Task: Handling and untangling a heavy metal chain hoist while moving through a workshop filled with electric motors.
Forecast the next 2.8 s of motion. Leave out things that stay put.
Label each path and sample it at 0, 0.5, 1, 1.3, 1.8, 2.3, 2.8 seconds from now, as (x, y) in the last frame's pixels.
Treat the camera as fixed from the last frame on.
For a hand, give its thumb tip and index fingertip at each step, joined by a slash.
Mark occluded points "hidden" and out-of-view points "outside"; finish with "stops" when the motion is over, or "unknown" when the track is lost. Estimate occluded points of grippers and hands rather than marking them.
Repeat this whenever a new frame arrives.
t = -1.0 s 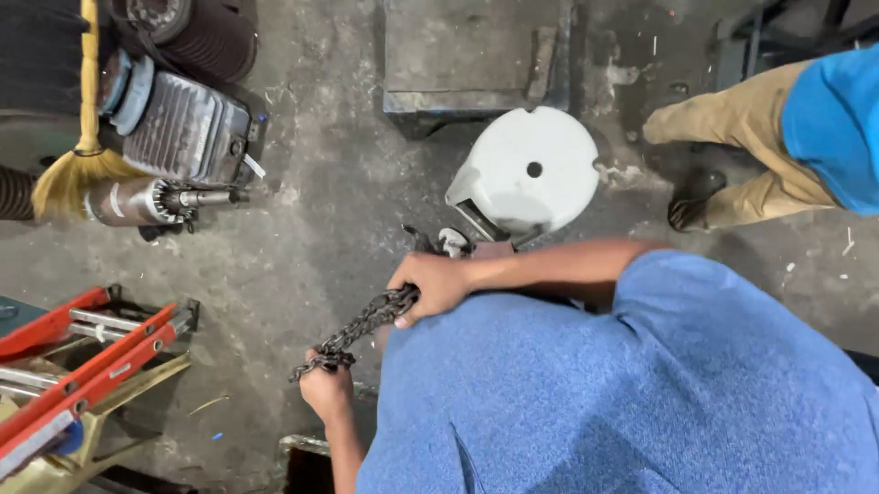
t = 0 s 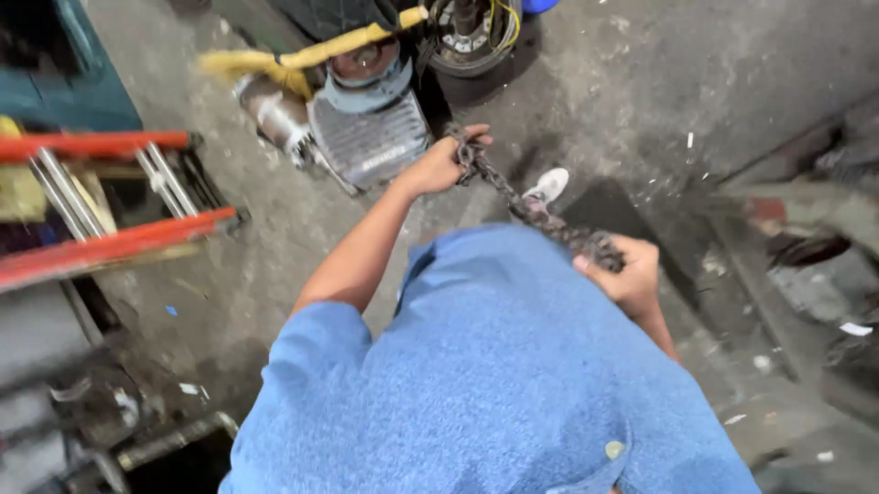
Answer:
dark heavy metal chain: (533, 213) outside outside outside outside outside outside
left hand: (466, 170)/(489, 133) outside outside outside outside outside outside
right hand: (576, 262)/(585, 262) outside outside outside outside outside outside

